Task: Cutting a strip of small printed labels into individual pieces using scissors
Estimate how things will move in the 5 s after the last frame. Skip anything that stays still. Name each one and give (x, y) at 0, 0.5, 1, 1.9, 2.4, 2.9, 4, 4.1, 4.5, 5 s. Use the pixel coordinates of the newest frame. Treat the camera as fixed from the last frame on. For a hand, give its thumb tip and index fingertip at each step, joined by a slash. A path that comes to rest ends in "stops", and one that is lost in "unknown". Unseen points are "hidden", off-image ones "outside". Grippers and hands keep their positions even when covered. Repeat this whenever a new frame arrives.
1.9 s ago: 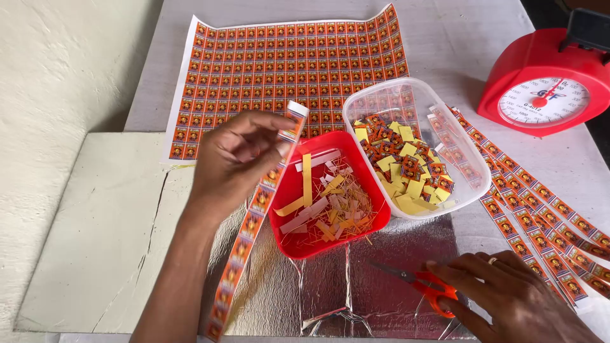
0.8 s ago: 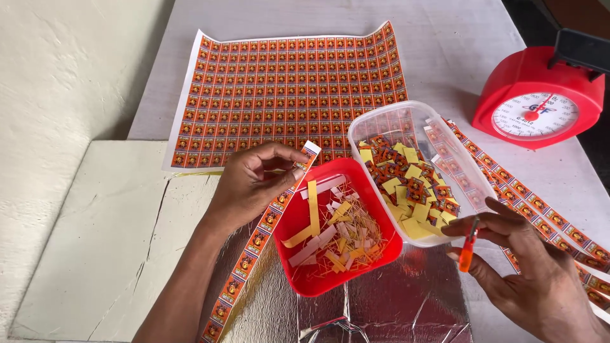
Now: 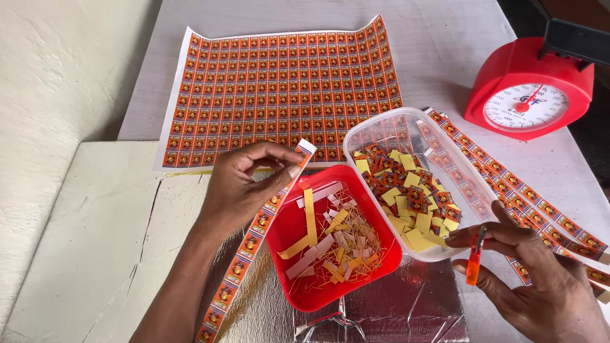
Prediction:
strip of orange printed labels: (250, 244) (312, 259) (243, 257) (256, 255) (253, 270) (246, 282) stops
orange-handled scissors: (476, 254) (511, 212) (484, 266) (410, 274) (394, 281) (387, 276) stops
left hand: (300, 171)/(302, 163) (382, 209)/(396, 191) (423, 200)/(434, 198) (327, 200)/(335, 185) (334, 229)/(351, 211) (334, 238)/(353, 216) (335, 240)/(354, 216) (336, 240)/(354, 217) stops
right hand: (461, 275)/(477, 237) (513, 260)/(477, 220) (493, 308)/(456, 277) (403, 315)/(388, 274) (393, 325)/(378, 289) (391, 315)/(370, 279) (386, 312)/(371, 275) (386, 313)/(370, 278) (388, 315)/(371, 272) (390, 316)/(374, 271)

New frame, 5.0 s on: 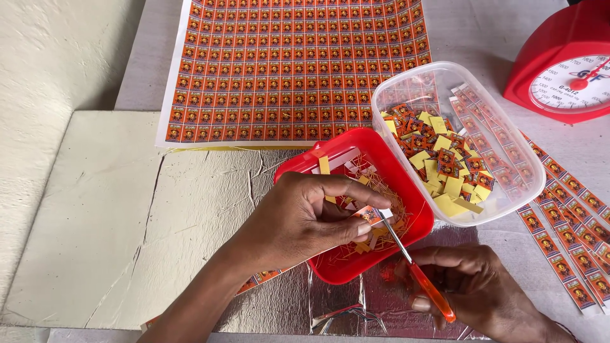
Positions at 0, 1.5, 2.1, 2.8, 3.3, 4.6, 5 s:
strip of orange printed labels: (267, 275) (270, 277) (271, 278) (271, 279) (260, 278) (257, 202) (286, 207)
orange-handled scissors: (414, 266) (414, 266) (412, 265) (412, 266) (417, 256) (421, 249) (420, 247)
left hand: (368, 231)/(391, 207) (374, 224)/(383, 177) (376, 226)/(386, 181) (377, 231)/(389, 185) (373, 221)/(384, 181) (140, 212)/(143, 195) (299, 224)/(294, 190)
right hand: (414, 308)/(397, 259) (410, 306)/(397, 260) (407, 303)/(390, 274) (409, 306)/(393, 269) (416, 299)/(400, 259) (414, 285)/(405, 264) (414, 286)/(404, 260)

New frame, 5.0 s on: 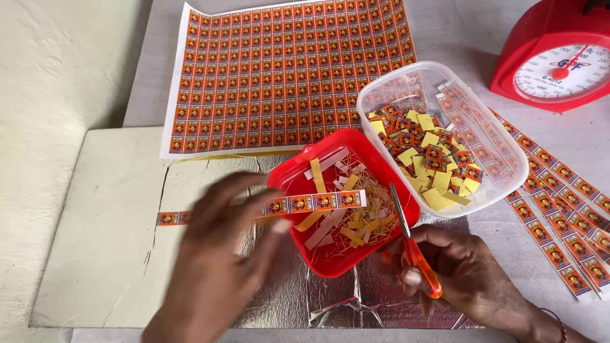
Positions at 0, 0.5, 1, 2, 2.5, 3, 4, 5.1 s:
strip of orange printed labels: (273, 207) (239, 208) (259, 259) (268, 258) (269, 258) stops
orange-handled scissors: (410, 241) (410, 243) (411, 247) (408, 253) stops
left hand: (286, 222)/(279, 191) (347, 212)/(355, 188) (356, 194)/(364, 192) (355, 218)/(369, 200) (355, 219)/(370, 203) (355, 220)/(370, 201) (355, 212)/(363, 186) (357, 219)/(361, 208)
right hand: (404, 278)/(395, 254) (404, 282)/(395, 256) (410, 287)/(393, 260) (406, 291)/(390, 252) stops

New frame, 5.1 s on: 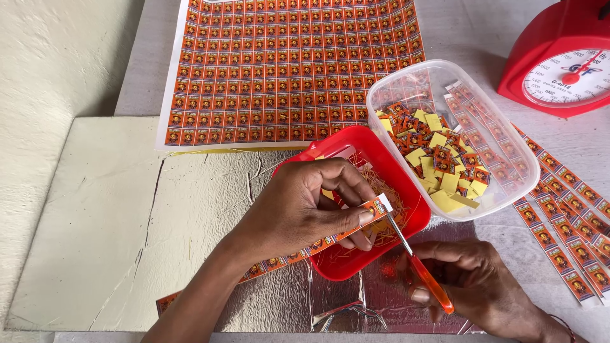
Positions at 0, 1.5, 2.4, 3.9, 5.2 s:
strip of orange printed labels: (278, 261) (281, 264) (281, 264) (272, 183) (358, 195)
orange-handled scissors: (413, 256) (413, 256) (413, 257) (418, 256) (434, 266)
left hand: (370, 218)/(373, 207) (372, 224)/(373, 209) (374, 228)/(374, 214) (248, 56)/(223, 40) (311, 79)/(279, 33)
right hand: (410, 296)/(394, 262) (408, 295)/(393, 268) (407, 297)/(391, 266) (416, 299)/(397, 270) (411, 301)/(416, 251)

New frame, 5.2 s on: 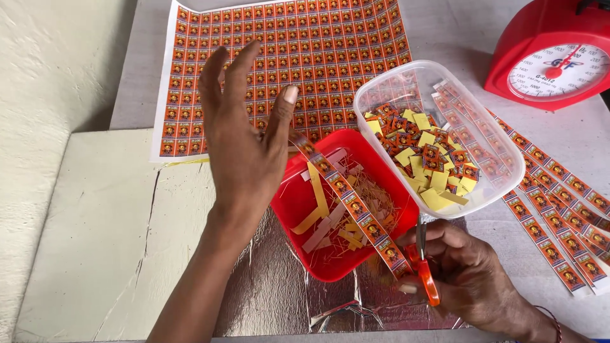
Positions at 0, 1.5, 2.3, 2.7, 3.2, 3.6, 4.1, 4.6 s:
strip of orange printed labels: (348, 195) (324, 140) (326, 147) (322, 141) (325, 143) stops
left hand: (292, 87)/(259, 44) (355, 190)/(369, 167) (365, 206)/(368, 179) (362, 206)/(363, 176) (362, 206)/(367, 176) (364, 208)/(367, 176) (366, 207)/(369, 180) (366, 211)/(368, 185)
right hand: (402, 296)/(405, 247) (428, 309)/(413, 267) (424, 300)/(407, 265) (416, 305)/(393, 265) (413, 300)/(393, 266) (413, 299)/(393, 268) (415, 299)/(397, 267) (413, 304)/(399, 272)

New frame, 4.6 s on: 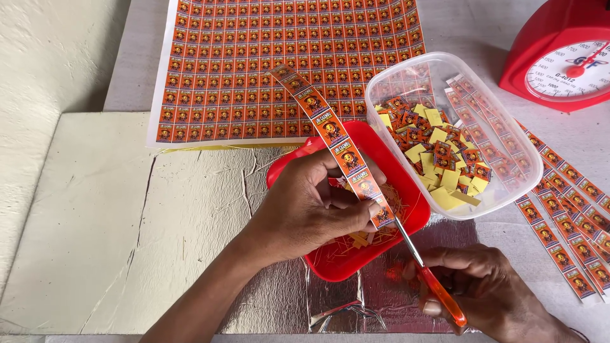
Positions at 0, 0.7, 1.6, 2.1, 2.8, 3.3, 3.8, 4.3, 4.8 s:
strip of orange printed labels: (338, 142) (342, 147) (343, 152) (344, 154) (343, 160) (344, 160) (347, 164) (350, 166) (357, 163)
left hand: (378, 213)/(380, 184) (380, 219)/(383, 190) (381, 224)/(386, 196) (381, 225)/(387, 192) (383, 228)/(389, 197) (381, 228)/(389, 191) (382, 230)/(391, 189) (382, 232)/(395, 190) (391, 232)/(396, 187)

